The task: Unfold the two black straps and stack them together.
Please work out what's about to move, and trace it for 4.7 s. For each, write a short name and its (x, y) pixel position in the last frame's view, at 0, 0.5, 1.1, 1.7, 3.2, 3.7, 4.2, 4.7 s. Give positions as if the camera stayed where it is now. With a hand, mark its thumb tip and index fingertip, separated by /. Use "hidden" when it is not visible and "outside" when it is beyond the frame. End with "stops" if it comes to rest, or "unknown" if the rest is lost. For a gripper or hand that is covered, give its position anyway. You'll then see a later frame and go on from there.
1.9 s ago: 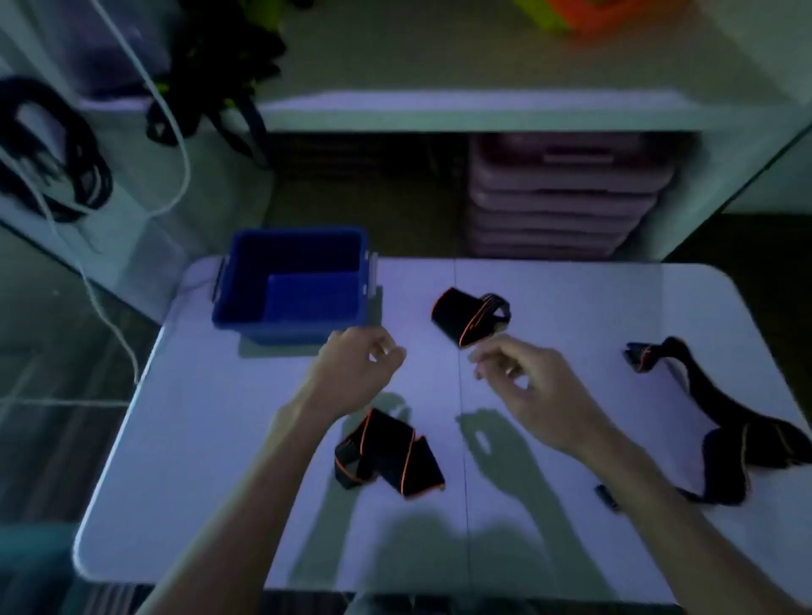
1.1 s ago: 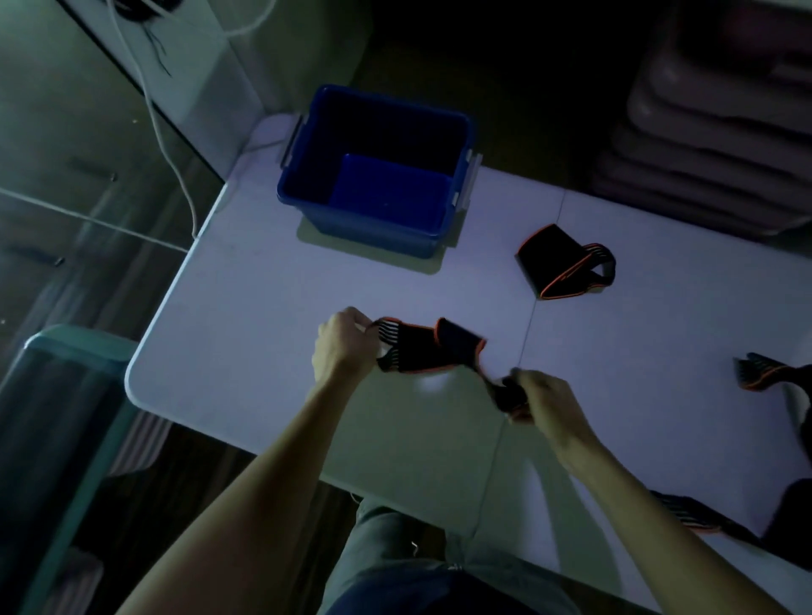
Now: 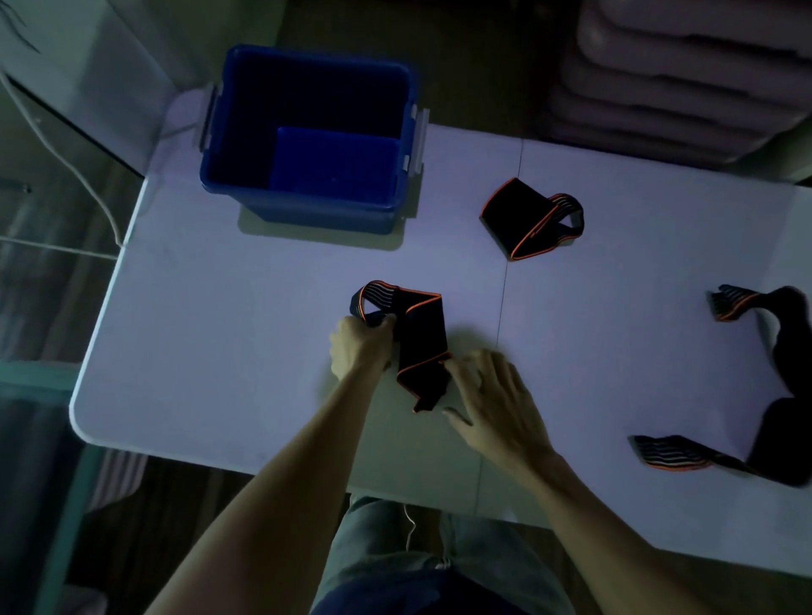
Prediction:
black strap with orange edges: (420, 332) (455, 322) (452, 312) (455, 320) (441, 358) stops
black strap with orange edges: (527, 219) (527, 219) (527, 219) (527, 219) (534, 219) (535, 219) (570, 233) (536, 236)
left hand: (394, 312)/(380, 333) (392, 287)/(383, 295) (407, 276)/(388, 279) (424, 300)/(416, 284) (523, 215)/(501, 191) (525, 191)/(525, 207) (552, 246)/(541, 235) (519, 293)/(521, 298)
right hand: (450, 414)/(455, 365) (482, 356)/(497, 349) (489, 353)/(490, 351) (452, 389)/(450, 373) (555, 326)/(556, 326) (571, 227)/(567, 242) (628, 180)/(622, 178) (612, 158)/(609, 163)

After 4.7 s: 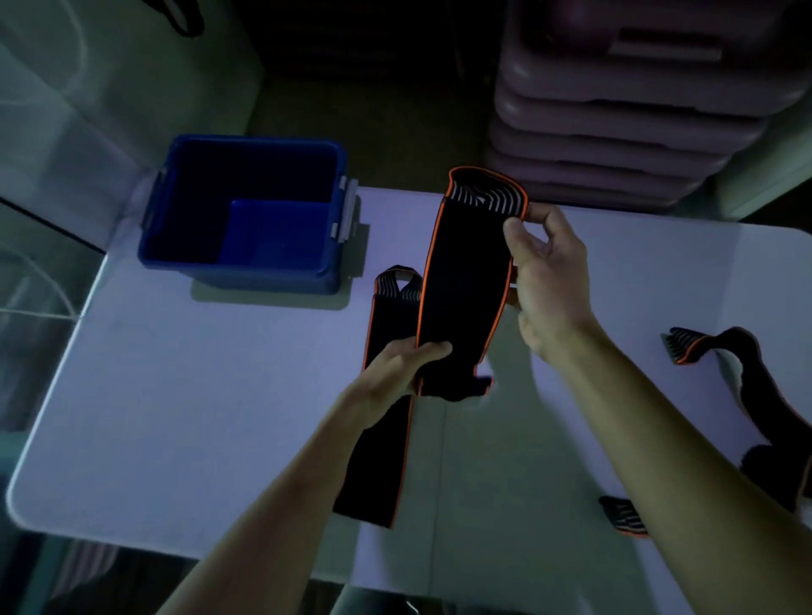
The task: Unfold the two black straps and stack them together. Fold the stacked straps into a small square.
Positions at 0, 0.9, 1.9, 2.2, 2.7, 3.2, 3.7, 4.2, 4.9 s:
black strap with orange edges: (383, 431) (383, 431) (383, 402) (380, 400) (384, 400) (383, 407) (378, 415) (375, 411) (378, 398)
black strap with orange edges: (463, 292) (384, 397) (387, 397) (383, 397) (387, 397) (383, 403) (377, 413) (375, 408) (379, 395)
left hand: (449, 350)/(456, 354) (372, 429)/(344, 414) (378, 287)/(382, 292) (376, 298)/(375, 306) (358, 371)/(360, 390) (346, 442)/(330, 481) (328, 473)/(323, 504) (350, 515)/(361, 495) (355, 475)/(352, 460)
right hand: (508, 219)/(505, 223) (414, 324)/(407, 323) (428, 292)/(425, 296) (430, 301)/(431, 305) (427, 371)/(423, 382) (414, 473)/(401, 482) (410, 512)/(409, 490) (368, 535)/(368, 512) (376, 520)/(379, 478)

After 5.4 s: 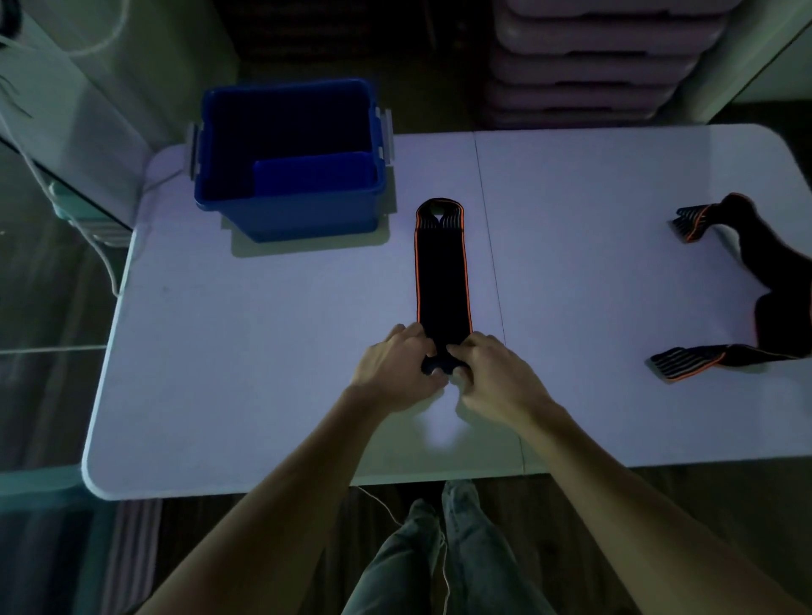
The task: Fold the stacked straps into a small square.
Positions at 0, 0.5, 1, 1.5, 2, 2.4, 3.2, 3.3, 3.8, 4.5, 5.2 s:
black strap with orange edges: (443, 289) (442, 280) (442, 275) (441, 266) (441, 265) (440, 260) (438, 245) (439, 244) (421, 284) (303, 330) (307, 323)
black strap with orange edges: (443, 287) (443, 280) (442, 276) (441, 268) (440, 267) (438, 263) (437, 249) (437, 249) (421, 289) (306, 330) (309, 322)
left hand: (441, 367)/(432, 358) (446, 347)/(443, 316) (440, 344)/(437, 313) (445, 318)/(435, 294) (442, 293)/(432, 282) (440, 286)/(428, 263) (431, 236)/(412, 229) (432, 228)/(413, 227) (411, 270)/(401, 273) (272, 333)/(260, 326) (271, 313)/(259, 289)
right hand: (457, 369)/(449, 355) (457, 350)/(457, 311) (451, 331)/(456, 299) (450, 316)/(452, 297) (461, 319)/(465, 277) (457, 307)/(462, 249) (464, 224)/(468, 234) (462, 218)/(462, 229) (428, 278)/(438, 265) (319, 325)/(321, 308) (347, 307)/(345, 306)

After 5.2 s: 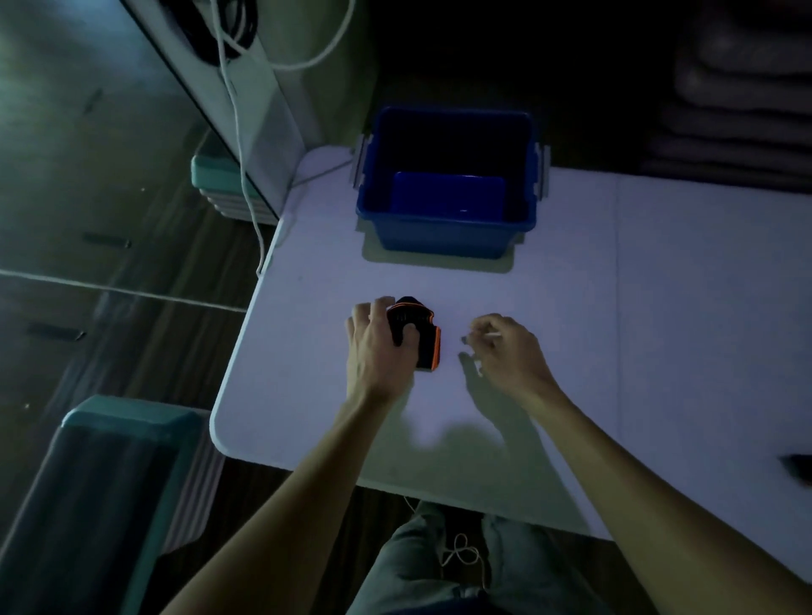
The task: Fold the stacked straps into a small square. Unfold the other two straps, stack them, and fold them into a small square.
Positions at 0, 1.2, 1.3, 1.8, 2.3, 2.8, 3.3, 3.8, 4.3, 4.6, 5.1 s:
black strap with orange edges: (416, 335) (397, 338) stops
black strap with orange edges: (416, 334) (397, 338) stops
black strap with orange edges: hidden outside outside outside (758, 335) (698, 349) (680, 345) (669, 348) stops
black strap with orange edges: (798, 468) (798, 468) (798, 468) (798, 468) (798, 468) (798, 468) (798, 468) outside (761, 412) (774, 375) (692, 325)
left hand: (404, 325)/(394, 300) outside outside outside (696, 337)/(697, 345) (653, 369)/(647, 360) (633, 383)/(644, 375) outside/(805, 450) outside outside outside
right hand: (472, 334)/(469, 332) outside outside outside (733, 320)/(729, 314) (699, 341)/(705, 329) (700, 371)/(683, 346) outside outside outside outside

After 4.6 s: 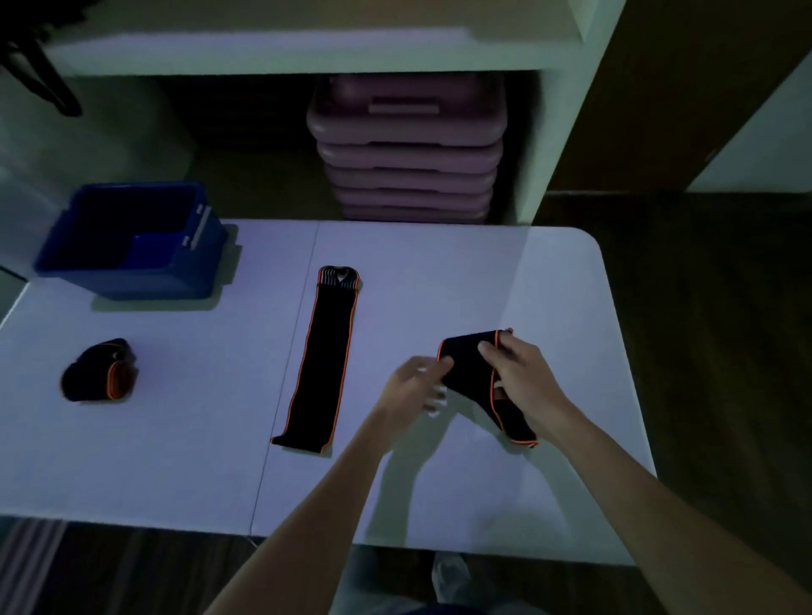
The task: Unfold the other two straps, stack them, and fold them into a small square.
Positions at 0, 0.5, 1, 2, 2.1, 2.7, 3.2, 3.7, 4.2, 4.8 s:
black strap with orange edges: (480, 374) (388, 336) (319, 358) stops
left hand: (447, 364)/(444, 372) (384, 380)/(391, 372) (306, 411)/(297, 413) (320, 266)/(315, 289) (321, 270)/(321, 284) (331, 270)/(334, 267) (331, 271)/(323, 268) (299, 326)/(296, 339) (290, 358)/(300, 358) (284, 383)/(292, 381)
right hand: (479, 346)/(478, 357) (409, 284)/(397, 277) (329, 316)/(318, 306) (354, 278)/(350, 285) (352, 283)/(346, 282) (350, 269)/(354, 270) (360, 280)/(368, 278) (349, 339)/(348, 345) (343, 361)/(341, 365) (342, 397)/(332, 403)

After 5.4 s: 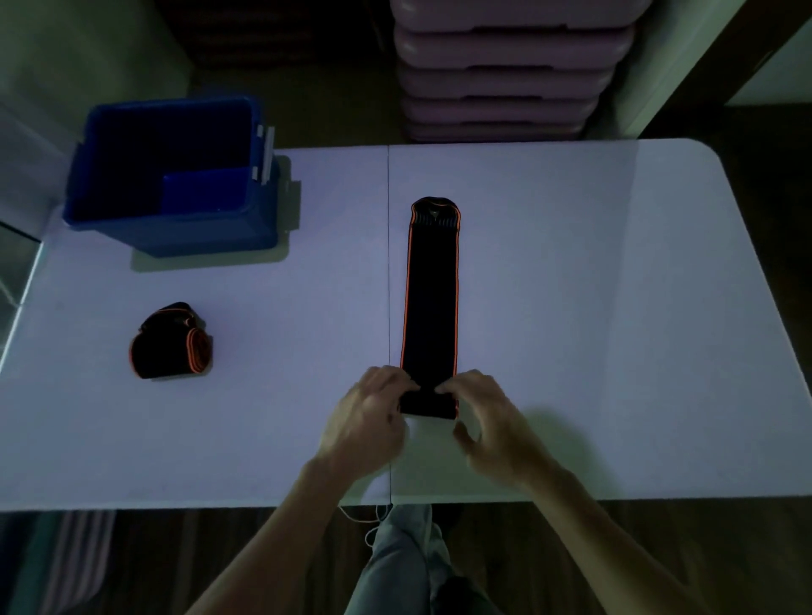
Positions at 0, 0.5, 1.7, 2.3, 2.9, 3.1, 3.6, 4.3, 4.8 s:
black strap with orange edges: (431, 308) (431, 302) (432, 276) (435, 261) (436, 245) (437, 239) (445, 223) (428, 239) (352, 246)
black strap with orange edges: (431, 308) (431, 302) (431, 275) (434, 258) (435, 241) (437, 234) (445, 222) (428, 237) (353, 247)
left hand: (388, 412)/(411, 386) (418, 383)/(414, 368) (414, 330)/(409, 316) (411, 314)/(419, 297) (417, 271)/(409, 256) (420, 267)/(420, 246) (432, 205)/(412, 216) (413, 241)/(409, 247) (349, 245)/(338, 244)
right hand: (453, 424)/(440, 388) (438, 387)/(436, 376) (434, 333)/(443, 316) (433, 313)/(434, 290) (438, 296)/(437, 263) (438, 275)/(435, 253) (443, 234)/(463, 221) (430, 246)/(444, 227) (372, 236)/(387, 227)

